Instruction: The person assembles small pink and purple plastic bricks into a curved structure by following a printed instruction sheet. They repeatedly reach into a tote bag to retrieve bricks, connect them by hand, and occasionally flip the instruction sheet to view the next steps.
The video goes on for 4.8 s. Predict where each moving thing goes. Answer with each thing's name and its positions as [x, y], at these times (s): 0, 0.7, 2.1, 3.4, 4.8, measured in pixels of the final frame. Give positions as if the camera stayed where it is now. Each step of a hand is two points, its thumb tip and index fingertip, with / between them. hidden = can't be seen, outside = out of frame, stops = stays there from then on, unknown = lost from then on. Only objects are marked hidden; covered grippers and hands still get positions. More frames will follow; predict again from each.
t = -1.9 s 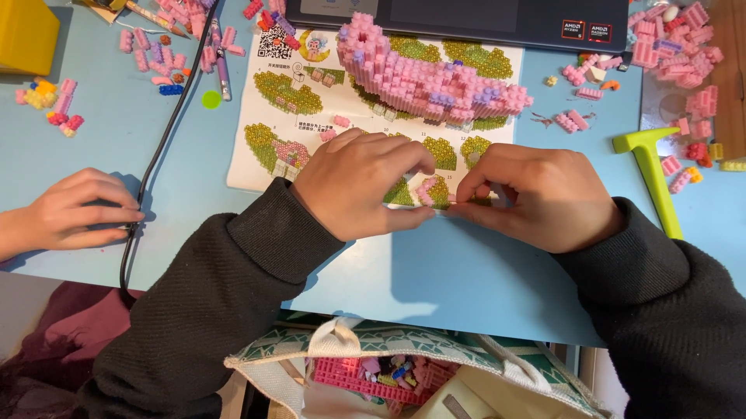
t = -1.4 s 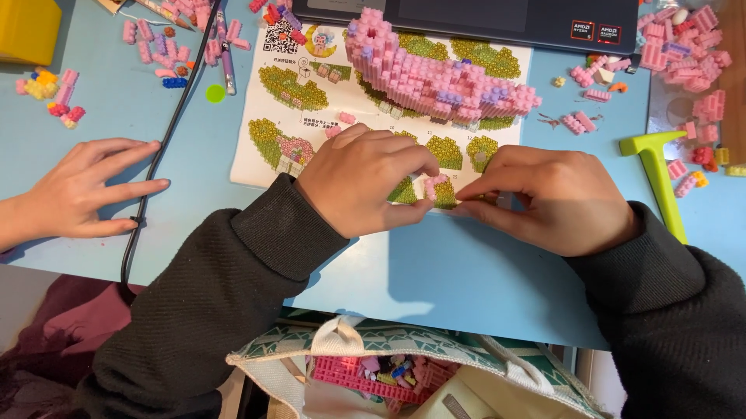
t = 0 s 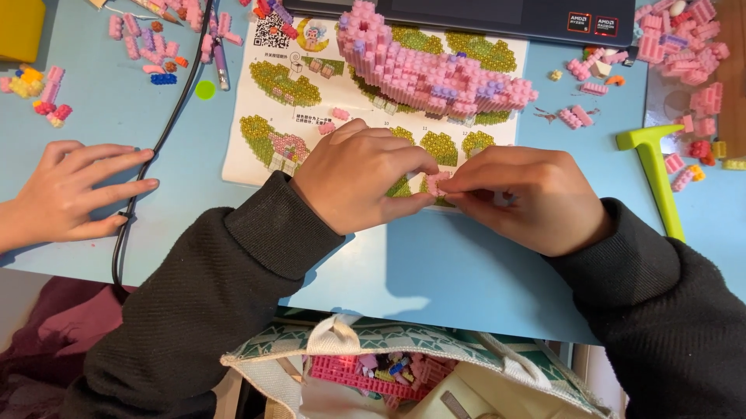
canvas tote bag: [410, 372] [410, 372] [410, 372] [400, 410] [399, 414]
left hand: [430, 196]/[430, 171] [435, 201]/[424, 176] [421, 203]/[432, 163] outside/[286, 351] outside/[290, 383]
right hand: [451, 200]/[442, 191] [472, 191]/[449, 178] [539, 138]/[515, 132] [515, 411]/[465, 394] [396, 340]/[386, 330]

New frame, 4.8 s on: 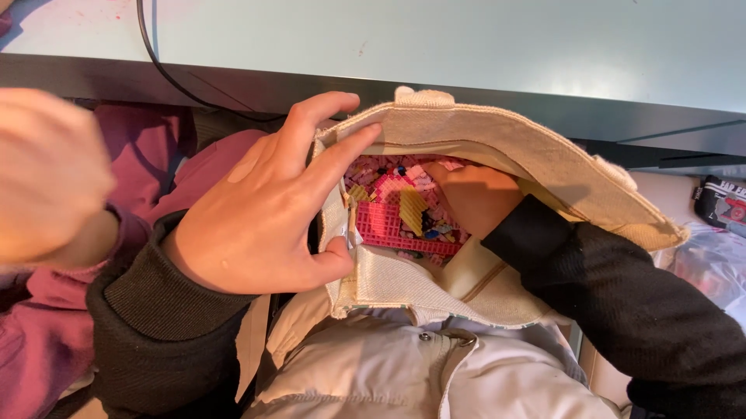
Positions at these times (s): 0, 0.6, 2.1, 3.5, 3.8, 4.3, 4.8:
right hand: [442, 189]/[430, 184] [428, 203]/[414, 179] [422, 212]/[395, 186] [437, 190]/[427, 166] [436, 189]/[423, 169] [413, 188]/[413, 186] [402, 183]/[415, 192]

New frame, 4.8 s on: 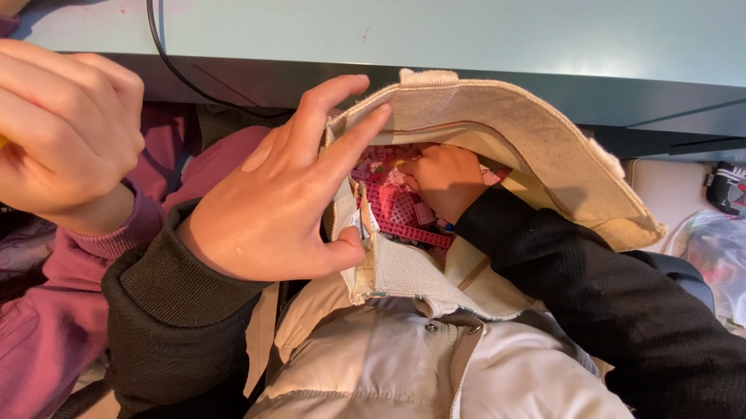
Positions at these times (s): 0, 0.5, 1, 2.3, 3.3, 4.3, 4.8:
left hand: [347, 228]/[381, 111] [363, 199]/[391, 78] outside outside outside outside outside
right hand: [404, 174]/[417, 183] [470, 206]/[459, 193] outside outside outside outside outside

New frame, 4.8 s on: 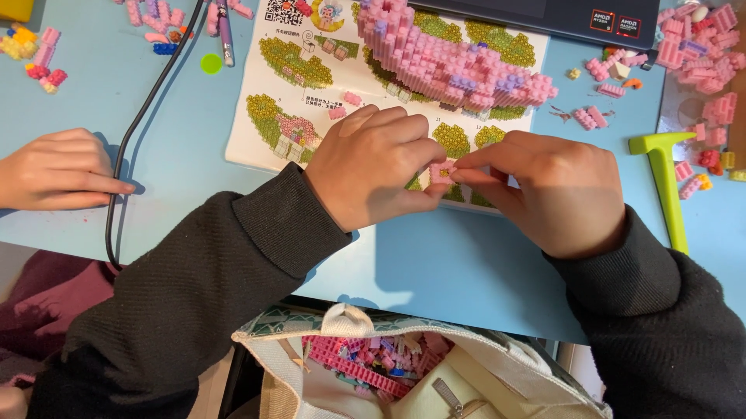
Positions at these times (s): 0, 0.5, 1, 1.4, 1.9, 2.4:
left hand: [439, 180]/[433, 159] [437, 187]/[434, 159] [439, 187]/[434, 159] [441, 184]/[435, 159] [441, 187]/[434, 162] [440, 196]/[434, 164]
right hand: [466, 167]/[458, 169] [464, 167]/[457, 171] [466, 172]/[463, 173] [463, 175]/[464, 172] [463, 165]/[467, 176] [481, 184]/[491, 205]

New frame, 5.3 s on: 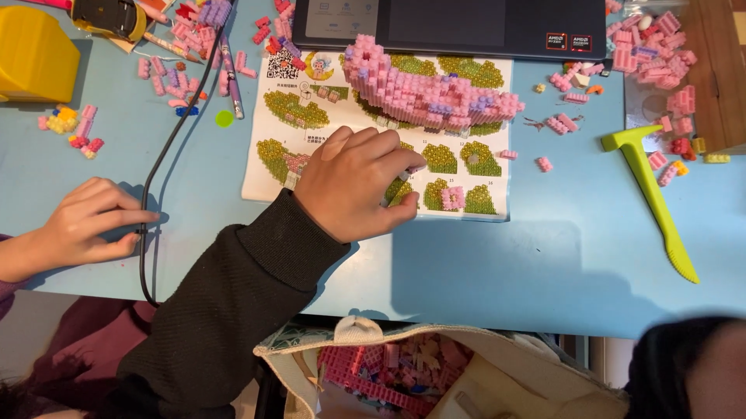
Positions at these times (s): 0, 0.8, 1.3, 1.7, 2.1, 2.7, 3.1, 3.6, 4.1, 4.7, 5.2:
small pink brick assembly: [452, 198] [453, 191] [447, 186] [449, 163] [408, 111] [406, 106] [406, 133] [414, 154] [407, 138] [420, 130] [452, 134]
small pink brick: [507, 154] [507, 154] [507, 154] [503, 153] [412, 164] [412, 164] [418, 169] [451, 155] [447, 151] [447, 151] [498, 141]
left hand: [413, 194]/[415, 166] [442, 194]/[442, 177] [434, 189]/[439, 174] [435, 171]/[444, 149] [406, 123]/[392, 101] [404, 120]/[400, 101] [408, 129]/[430, 129] [431, 165]/[435, 162] [418, 143]/[438, 129] [424, 144]/[432, 126] [454, 149]/[465, 133]
right hand: [655, 313]/[726, 353] [523, 163]/[520, 141] [513, 159]/[511, 151] [506, 159]/[509, 151] [471, 176]/[468, 159] [489, 150]/[478, 139] [429, 181]/[422, 167] [468, 147]/[455, 153] [467, 156]/[454, 134] [480, 157]/[475, 150] [503, 149]/[501, 134]

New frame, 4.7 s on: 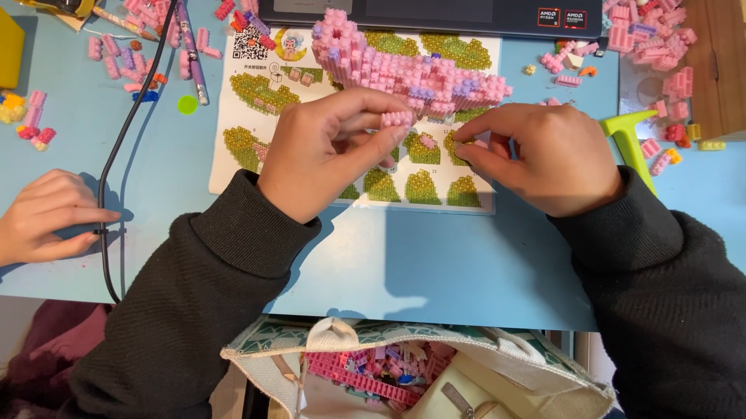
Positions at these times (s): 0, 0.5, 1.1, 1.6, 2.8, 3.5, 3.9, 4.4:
small pink brick assembly: [396, 119] [431, 123] [436, 128] [436, 129] [434, 129] [430, 126] [430, 132] [428, 139]
small pink brick: [428, 141] [482, 130] [457, 134] [454, 136] [448, 136] [446, 134] [446, 132] hidden
left hand: [401, 135]/[409, 114] [433, 140]/[446, 122] [436, 148]/[445, 125] [437, 147]/[447, 128] [433, 149]/[443, 127] [431, 144]/[441, 121] [436, 144]/[448, 135] [435, 151]/[442, 143]
right hand: [465, 145]/[460, 137] [487, 139]/[485, 123] [462, 146]/[464, 128] [459, 147]/[461, 130] [463, 142]/[457, 131] [454, 144]/[453, 129] [455, 147]/[454, 125] [453, 155]/[453, 140]

